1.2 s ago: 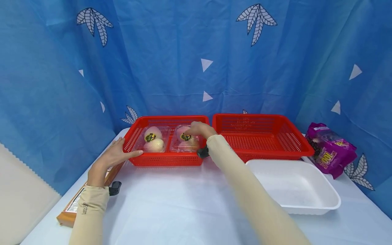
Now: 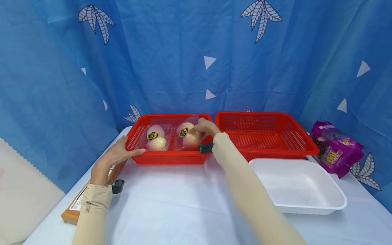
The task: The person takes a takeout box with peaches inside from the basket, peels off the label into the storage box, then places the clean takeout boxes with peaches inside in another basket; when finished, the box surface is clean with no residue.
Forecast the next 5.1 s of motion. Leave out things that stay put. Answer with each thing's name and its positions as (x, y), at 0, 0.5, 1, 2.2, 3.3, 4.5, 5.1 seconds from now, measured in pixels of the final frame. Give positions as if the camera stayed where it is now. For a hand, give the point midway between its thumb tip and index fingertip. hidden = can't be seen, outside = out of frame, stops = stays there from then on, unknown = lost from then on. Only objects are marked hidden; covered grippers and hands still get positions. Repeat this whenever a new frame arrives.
clear plastic box of peaches: (189, 135) (195, 119) (200, 141) (209, 188) stops
round black and gold label: (184, 132) (193, 117) (204, 141) (216, 185) (216, 180) stops
left hand: (138, 144) (137, 144) (138, 144) (137, 144) (173, 148) (202, 184) (201, 184)
right hand: (193, 129) (204, 113) (212, 131) (211, 170) (218, 173) (216, 182) (216, 180)

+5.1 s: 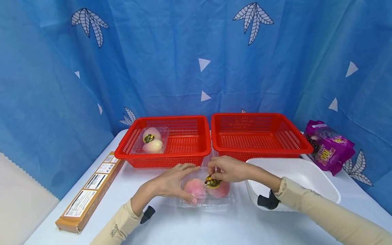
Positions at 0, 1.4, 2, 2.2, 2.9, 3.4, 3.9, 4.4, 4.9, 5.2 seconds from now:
round black and gold label: (213, 182) (258, 173) (266, 185) stops
right hand: (213, 180) (259, 170) (265, 183) (265, 184) (266, 186) (266, 189) (262, 188) (243, 168) (212, 170) (205, 175)

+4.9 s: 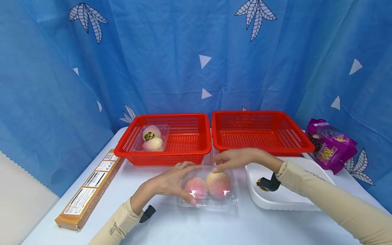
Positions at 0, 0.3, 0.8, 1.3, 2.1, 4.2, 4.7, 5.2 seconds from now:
clear plastic box of peaches: (208, 187) (209, 188) (209, 192) (213, 199) (236, 161) (267, 133) stops
left hand: (199, 185) (199, 185) (198, 186) (196, 184) (204, 151) (221, 141) (221, 141) (196, 136)
right hand: (213, 169) (206, 174) (212, 179) (220, 185) (255, 155) (282, 128) (282, 132) (275, 121)

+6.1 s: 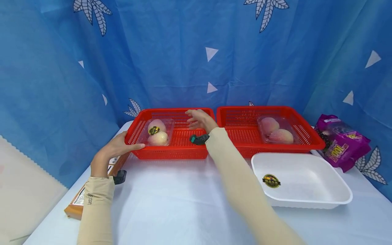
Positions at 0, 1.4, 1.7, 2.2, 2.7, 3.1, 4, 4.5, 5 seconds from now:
clear plastic box of peaches: (157, 133) (170, 131) (174, 127) (188, 110) (210, 148) (218, 183) (216, 181) stops
round black and gold label: (154, 130) (165, 133) (168, 125) (184, 112) (212, 153) (225, 187) (222, 175) stops
left hand: (138, 140) (137, 140) (137, 141) (137, 140) (162, 128) (205, 163) (207, 173) stops
right hand: (186, 113) (176, 126) (179, 119) (199, 101) (220, 133) (224, 164) (217, 165) (223, 173) (222, 172)

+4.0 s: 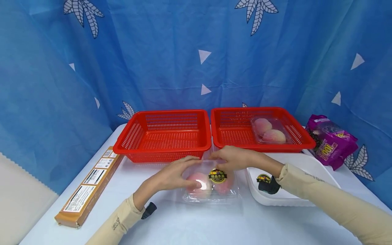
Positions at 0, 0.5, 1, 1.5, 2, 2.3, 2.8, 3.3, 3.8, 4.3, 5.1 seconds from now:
round black and gold label: (217, 176) (217, 176) (217, 174) (217, 174) (220, 166) (250, 170) (285, 173) (289, 179) stops
right hand: (212, 166) (218, 174) (217, 173) (218, 172) (224, 165) (254, 167) (286, 170) (289, 177) (290, 179) (290, 184) (239, 161)

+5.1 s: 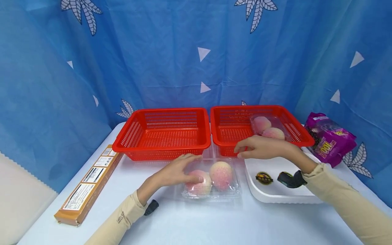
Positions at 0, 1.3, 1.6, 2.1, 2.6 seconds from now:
clear plastic box of peaches: (211, 180) (216, 191) (223, 171) (243, 120) hidden
left hand: (202, 169) (204, 175) (206, 160) (209, 126) unknown
right hand: (238, 159) (218, 171) (230, 157) (254, 108) unknown

